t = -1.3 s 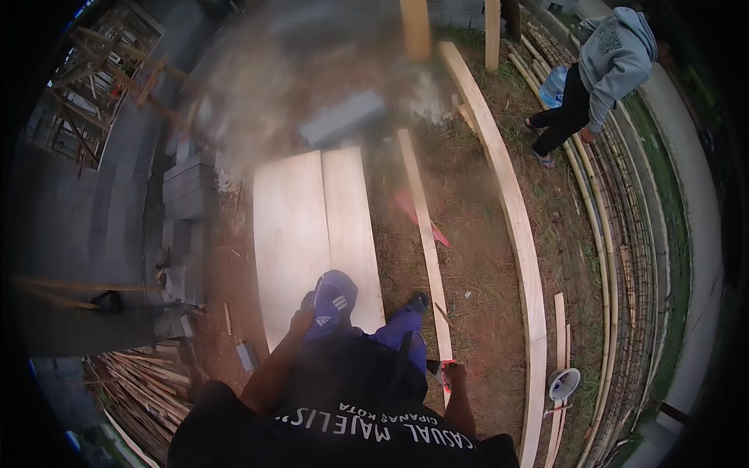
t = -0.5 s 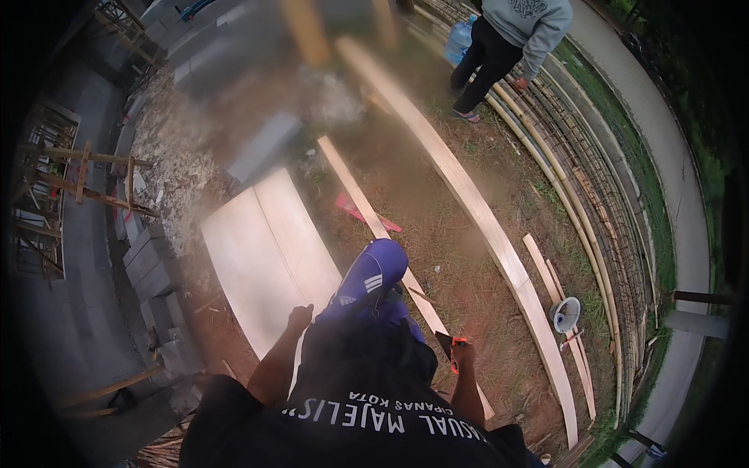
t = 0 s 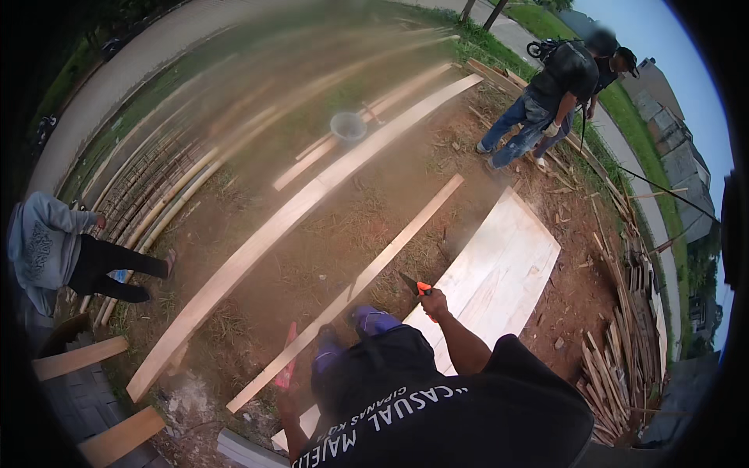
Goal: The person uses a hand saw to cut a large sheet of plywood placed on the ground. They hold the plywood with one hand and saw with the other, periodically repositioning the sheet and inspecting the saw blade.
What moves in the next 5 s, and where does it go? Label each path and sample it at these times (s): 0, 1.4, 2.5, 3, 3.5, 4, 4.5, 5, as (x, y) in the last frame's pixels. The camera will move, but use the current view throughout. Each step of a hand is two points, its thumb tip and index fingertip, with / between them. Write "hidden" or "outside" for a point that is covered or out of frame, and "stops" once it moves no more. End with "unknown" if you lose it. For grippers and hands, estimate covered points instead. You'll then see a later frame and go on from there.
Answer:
hand saw with orange handle: (418, 288) (449, 324) (554, 251) (560, 245) (539, 231) (529, 234) (523, 242) (525, 244)
left hand: (287, 382)/(289, 389) (417, 271)/(404, 267) (506, 215)/(495, 212) (524, 219)/(514, 220) (504, 229)/(498, 227) (497, 236)/(495, 235) (490, 248)/(490, 243) (499, 237)/(495, 234)
right hand: (419, 296)/(423, 298) (446, 327)/(442, 337) (550, 245)/(548, 255) (568, 258)/(570, 263) (540, 235)/(540, 237) (530, 238)/(530, 239) (521, 250)/(523, 248) (522, 254)/(523, 252)

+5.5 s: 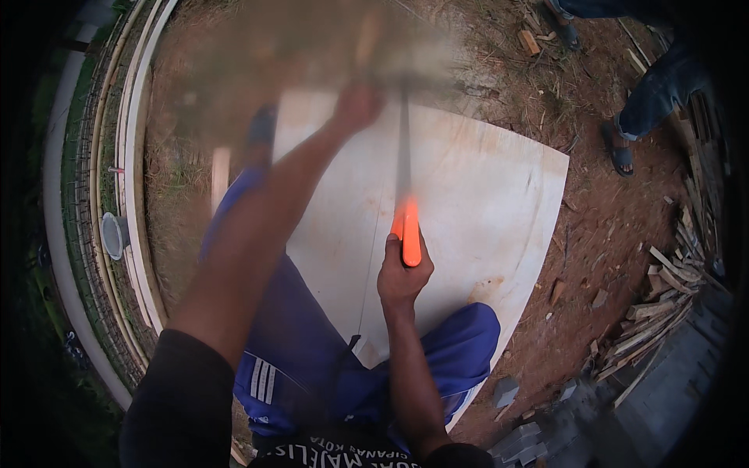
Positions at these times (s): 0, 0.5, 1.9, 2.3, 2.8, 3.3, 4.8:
hand saw with orange handle: (406, 187) (397, 197) (397, 193) (397, 193) (405, 148) (419, 113) (395, 194)
left hand: (385, 100)/(381, 93) (394, 102)/(388, 100) (396, 102)/(388, 99) (394, 100)/(386, 97) (398, 100)/(392, 98) (402, 100)/(395, 99) (386, 307)/(352, 257)
right hand: (394, 238)/(411, 211) (385, 243)/(400, 217) (390, 232)/(393, 212) (389, 231)/(387, 229) (397, 191)/(393, 191) (404, 160)/(407, 143) (388, 235)/(385, 226)

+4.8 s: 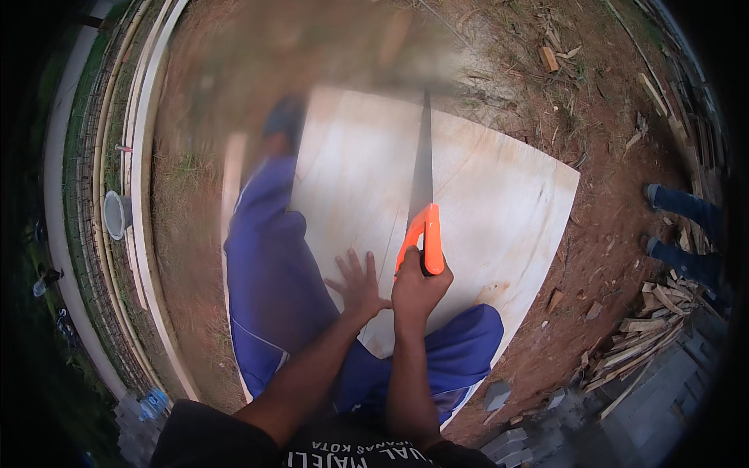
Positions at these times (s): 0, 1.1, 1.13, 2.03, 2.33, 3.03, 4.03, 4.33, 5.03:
hand saw with orange handle: (424, 197) (443, 121) (439, 128) (439, 130) (429, 170) (426, 159) (418, 216) (439, 134) (408, 225)
right hand: (414, 235)/(411, 227) (432, 168)/(428, 176) (429, 169)/(425, 178) (434, 169)/(429, 181) (425, 211)/(422, 222) (423, 206)/(422, 218) (411, 250)/(407, 250) (426, 168)/(425, 179) (394, 252)/(405, 232)

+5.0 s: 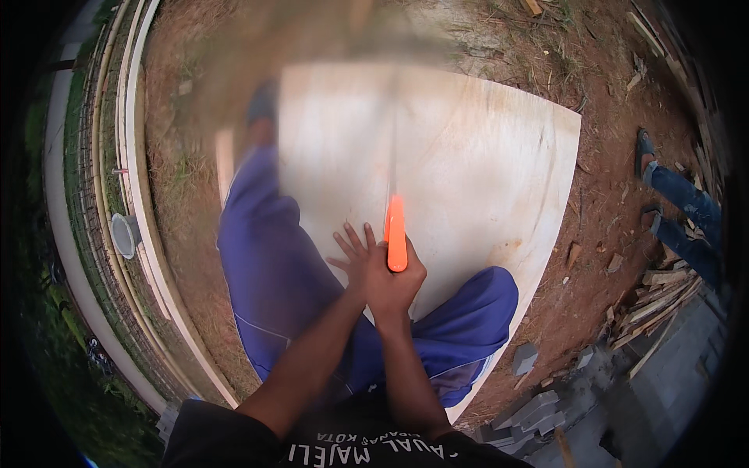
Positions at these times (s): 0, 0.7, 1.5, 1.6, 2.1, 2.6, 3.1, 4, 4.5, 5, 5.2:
hand saw with orange handle: (396, 190) (410, 106) (410, 117) (408, 109) (402, 114) (396, 180) (405, 153) (404, 186) (401, 179) (405, 164) (406, 118)
left hand: (397, 263)/(366, 225) (402, 271)/(368, 226) (402, 262)/(371, 222) (399, 263)/(369, 226) (396, 261)/(366, 225) (385, 248)/(368, 225) (396, 261)/(369, 225) (405, 277)/(369, 225) (391, 256)/(365, 224) (403, 272)/(369, 224) (408, 278)/(370, 226)
right hand: (384, 220)/(394, 197) (402, 154)/(400, 168) (397, 163)/(396, 166) (394, 156)/(393, 157) (386, 163)/(390, 153) (378, 229)/(396, 205) (391, 188)/(387, 189) (403, 222)/(399, 233) (389, 217)/(391, 214) (401, 206)/(400, 211) (404, 168)/(403, 180)

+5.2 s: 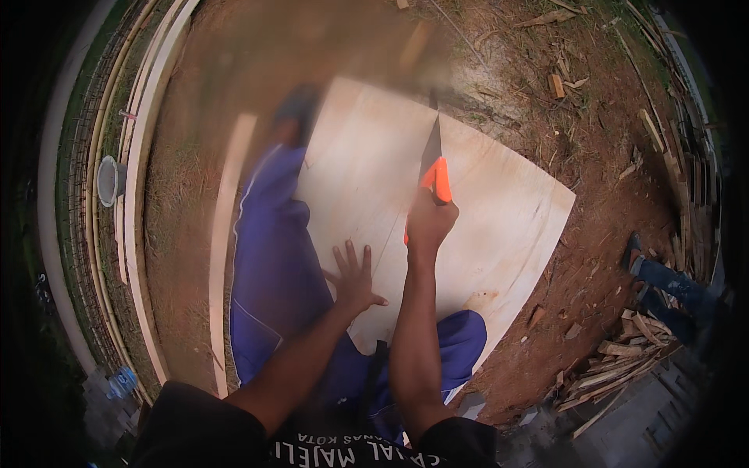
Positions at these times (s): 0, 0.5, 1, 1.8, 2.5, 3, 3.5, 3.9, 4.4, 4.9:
hand saw with orange handle: (434, 161) (423, 197) (419, 225) (439, 156) (412, 269) (413, 261) (408, 253) (402, 271) (401, 263) (406, 247)
left hand: (386, 306)/(362, 249) (387, 303)/(365, 247) (386, 308)/(364, 251) (389, 306)/(367, 246) (385, 304)/(361, 248) (385, 303)/(360, 248) (383, 303)/(361, 246) (376, 285)/(357, 241) (379, 282)/(361, 241) (390, 306)/(370, 246)
right hand: (420, 204)/(416, 214) (415, 236)/(413, 233) (413, 263)/(417, 248) (430, 188)/(427, 198) (402, 307)/(400, 315) (402, 295)/(412, 271) (401, 289)/(397, 292) (388, 299)/(390, 287) (386, 296)/(388, 285) (401, 287)/(401, 276)

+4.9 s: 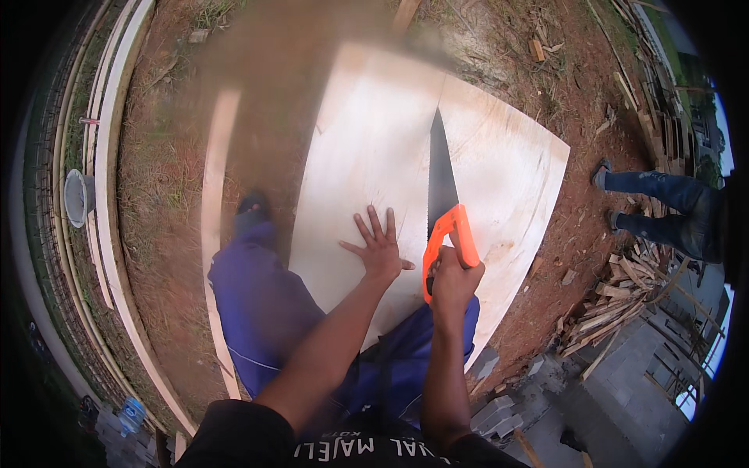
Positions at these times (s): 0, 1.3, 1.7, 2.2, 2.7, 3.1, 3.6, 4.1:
hand saw with orange handle: (444, 201) (437, 198) (447, 161) (441, 177) (439, 199) (452, 155) (446, 166) (437, 191)
left hand: (412, 270)/(384, 211) (399, 298)/(376, 249) stops
right hand: (445, 242)/(441, 231) (437, 234)/(432, 227) (444, 201)/(437, 198) (440, 214)/(437, 211) (436, 235)/(435, 228) (441, 185)/(440, 199) (435, 200)/(429, 213) (429, 236)/(425, 240)

